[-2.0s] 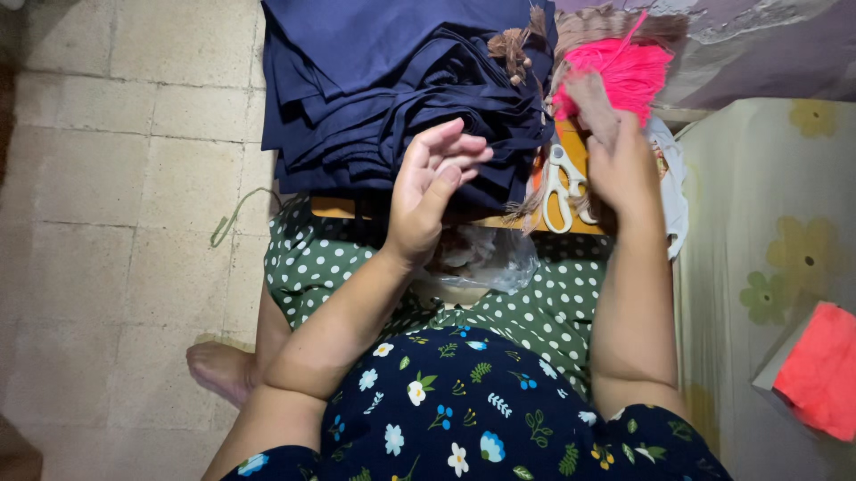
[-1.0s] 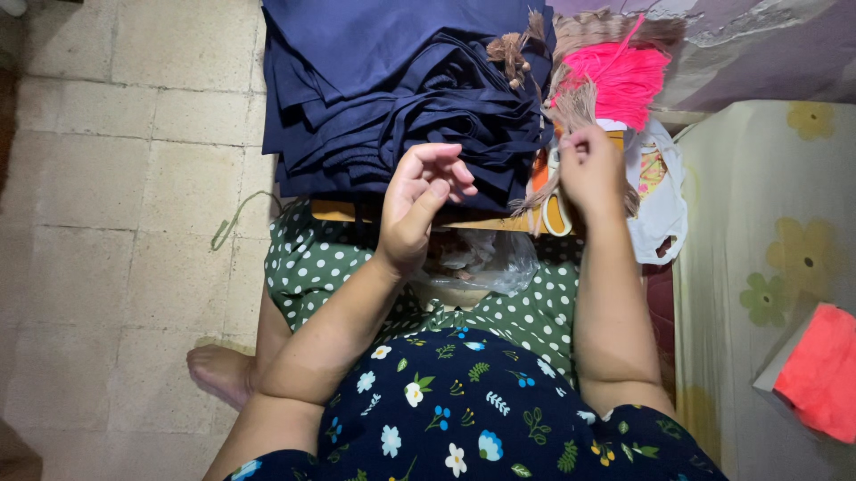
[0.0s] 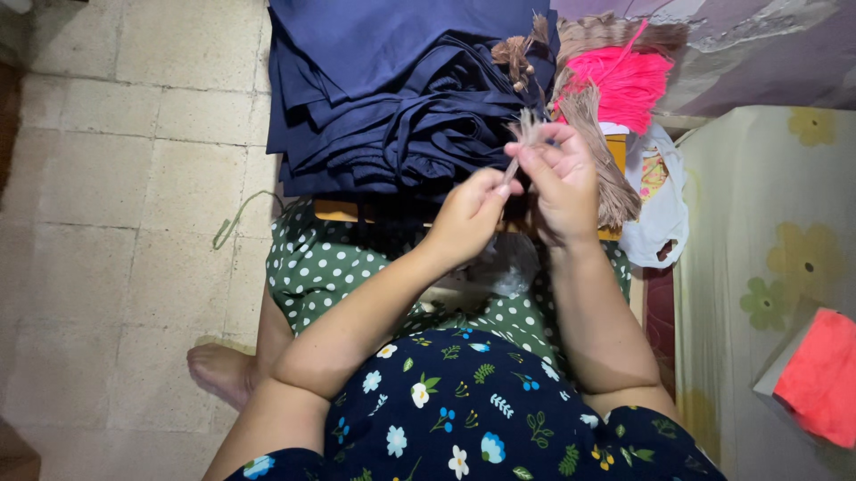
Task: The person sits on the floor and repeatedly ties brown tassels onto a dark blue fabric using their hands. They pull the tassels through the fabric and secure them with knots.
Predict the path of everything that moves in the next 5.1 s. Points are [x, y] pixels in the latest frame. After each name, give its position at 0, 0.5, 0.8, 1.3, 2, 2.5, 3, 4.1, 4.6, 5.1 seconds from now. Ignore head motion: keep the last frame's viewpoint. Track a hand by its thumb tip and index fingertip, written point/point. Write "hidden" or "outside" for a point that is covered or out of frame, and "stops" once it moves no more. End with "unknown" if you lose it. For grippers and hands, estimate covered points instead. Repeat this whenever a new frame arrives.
small brown tassel: [516, 158] [501, 156] [504, 157] [508, 168] [488, 174] [483, 164] [495, 167] [493, 162] [478, 157] [493, 167]
left hand: [506, 186]/[516, 183] [493, 179]/[506, 192] [492, 181]/[505, 191] [491, 184]/[502, 191] [473, 195]/[484, 205] [468, 186]/[483, 192] [484, 190]/[495, 196] [487, 183]/[498, 187] [470, 180]/[483, 181] [488, 186]/[496, 194]
right hand: [525, 147]/[540, 133] [551, 130]/[562, 111] [550, 140]/[535, 140] [537, 142]/[540, 151] [691, 102]/[689, 113] [600, 126]/[600, 129] [580, 143]/[590, 123] [521, 150]/[521, 159] [637, 130]/[628, 134] [579, 133]/[578, 133]

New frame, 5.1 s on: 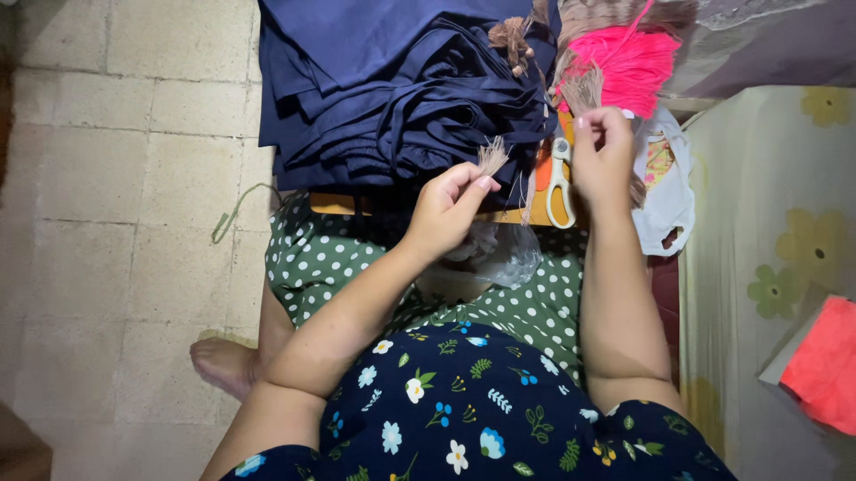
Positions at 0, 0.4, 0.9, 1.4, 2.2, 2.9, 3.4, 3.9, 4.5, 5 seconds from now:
small brown tassel: [490, 160] [490, 172] [507, 182] [510, 183] [520, 181] [521, 183] [508, 194] [514, 183] [502, 188] [505, 183]
left hand: [487, 177]/[496, 185] [467, 156]/[500, 182] [489, 203]/[508, 205] [493, 222]/[516, 203] [511, 204]/[525, 200] [504, 195]/[519, 208] [499, 190]/[508, 203] [498, 184]/[509, 199] [497, 181]/[504, 197] [490, 190]/[502, 179]
right hand: [582, 120]/[581, 120] [549, 162]/[529, 127] [498, 201]/[504, 142] [529, 151]/[510, 135] [530, 169]/[515, 134] [537, 168]/[523, 139] [510, 183]/[494, 162] [512, 172]/[513, 155] [494, 188]/[494, 163] [508, 165]/[505, 146]

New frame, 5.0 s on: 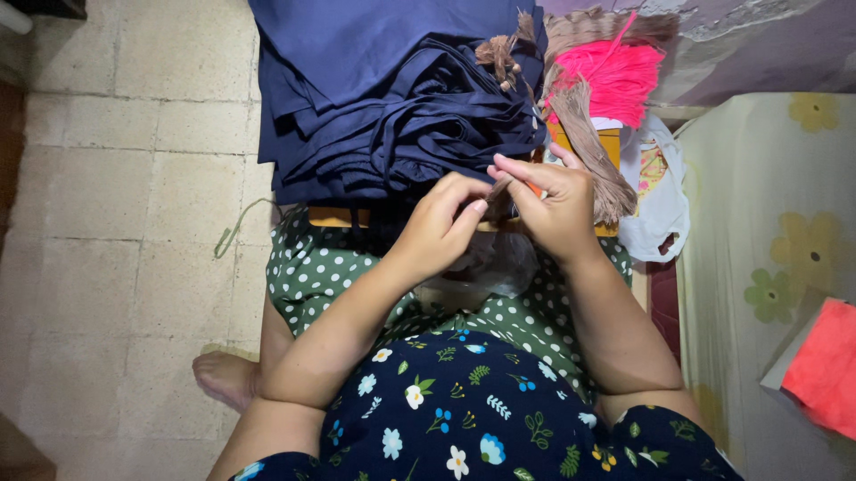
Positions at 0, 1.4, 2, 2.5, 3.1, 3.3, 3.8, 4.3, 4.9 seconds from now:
small brown tassel: [496, 194] [493, 185] [498, 184] [502, 197] [494, 192] [498, 175] [501, 123] [479, 129] [481, 130]
left hand: [481, 201]/[493, 190] [490, 185]/[492, 202] [495, 197]/[490, 200] [489, 112]/[488, 128] [477, 126]/[480, 126] [474, 137]/[478, 130] [489, 150]/[486, 148] [486, 148]/[479, 148] [490, 150]/[477, 141]
right hand: [499, 177]/[495, 158] [504, 188]/[507, 143] [502, 181]/[499, 177] [513, 191]/[510, 189] [516, 177]/[513, 178] [530, 155]/[525, 154] [526, 104]/[521, 104] [484, 129]/[478, 128] [528, 124]/[486, 137]

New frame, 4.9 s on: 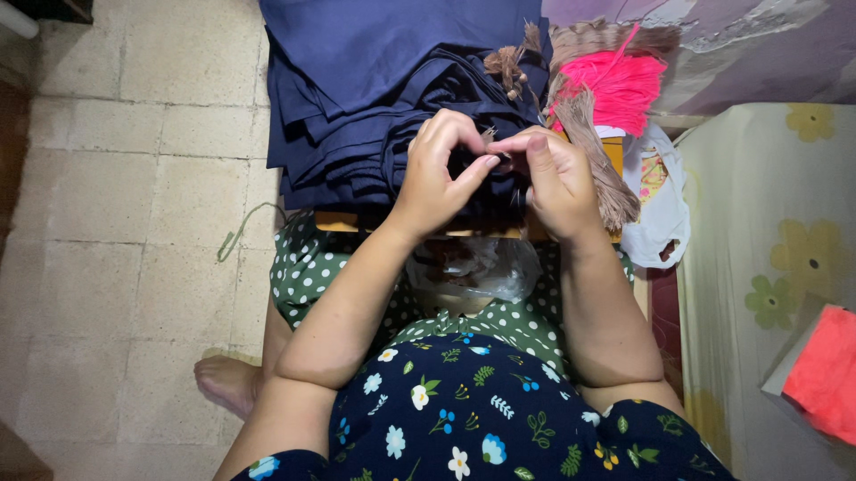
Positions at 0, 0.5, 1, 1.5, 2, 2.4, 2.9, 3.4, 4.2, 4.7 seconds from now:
small brown tassel: [490, 138] [494, 137] [507, 138] [503, 148] [496, 130] [486, 141] [485, 138] [491, 142] stops
left hand: [498, 156]/[486, 148] [494, 154]/[491, 152] [504, 163]/[502, 145] [498, 150]/[500, 148] [492, 131]/[499, 123] [475, 138]/[488, 121] [483, 127]/[484, 147] [490, 138]/[490, 148] stops
right hand: [537, 132]/[494, 144] [500, 154]/[504, 144] [511, 143]/[515, 135] [510, 146]/[503, 143] [513, 131]/[508, 127] [500, 134]/[497, 138] [493, 127]/[491, 130] [496, 139]/[497, 138] [548, 165]/[551, 164] [554, 172]/[555, 168]

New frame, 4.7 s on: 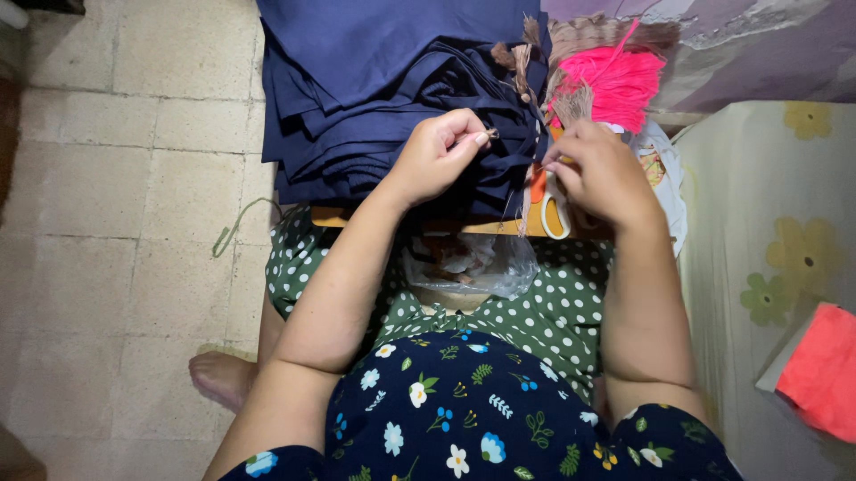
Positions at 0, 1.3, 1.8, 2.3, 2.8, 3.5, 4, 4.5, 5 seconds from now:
small brown tassel: [490, 135] [493, 136] [472, 116] [467, 113] [475, 121] stops
thin brown tying thread: [538, 168] [498, 146] [476, 125] [461, 152] [475, 107] [475, 126] [477, 129] [482, 121] [477, 130]
left hand: [483, 134]/[485, 146] [485, 136]/[488, 146] [465, 111]/[474, 118] [461, 107]/[469, 113] [470, 118]/[469, 132] [472, 113]/[475, 123] [473, 111]/[478, 124] [479, 112]/[483, 122] [472, 111]/[476, 122]
right hand: [551, 168]/[553, 163] [517, 128]/[501, 121] [493, 135]/[492, 134] [482, 129]/[479, 108] [481, 94]/[481, 94] [505, 134]/[485, 128] [496, 138]/[476, 133] [510, 130]/[491, 128] [485, 136]/[476, 139]

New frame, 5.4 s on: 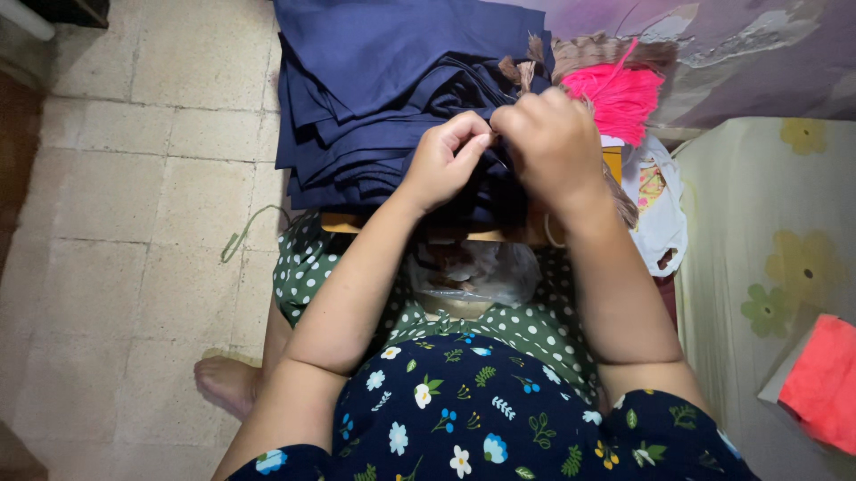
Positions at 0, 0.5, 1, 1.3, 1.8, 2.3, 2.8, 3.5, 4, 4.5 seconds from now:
small brown tassel: [492, 135] [481, 120] [481, 125] [483, 117] [482, 112] [477, 140] [486, 140] [479, 144] stops
thin brown tying thread: [492, 134] [481, 126] [490, 113] [493, 108] [485, 106] [487, 106] [492, 113] [482, 133] stops
left hand: [492, 133]/[495, 142] [476, 116]/[482, 132] [471, 125]/[468, 99] [496, 136]/[478, 121] [483, 116]/[479, 118] [482, 100]/[482, 108] [486, 130]/[485, 139] [477, 134]/[476, 138] [480, 137]/[482, 148] [479, 138]/[477, 152]
right hand: [508, 124]/[499, 122] [492, 133]/[486, 129] [503, 107]/[499, 112] [504, 104]/[502, 108] [502, 102]/[496, 108] [497, 110]/[493, 110] [508, 97]/[502, 96] [485, 133]/[488, 132] [491, 134]/[482, 135] [493, 132]/[490, 119]

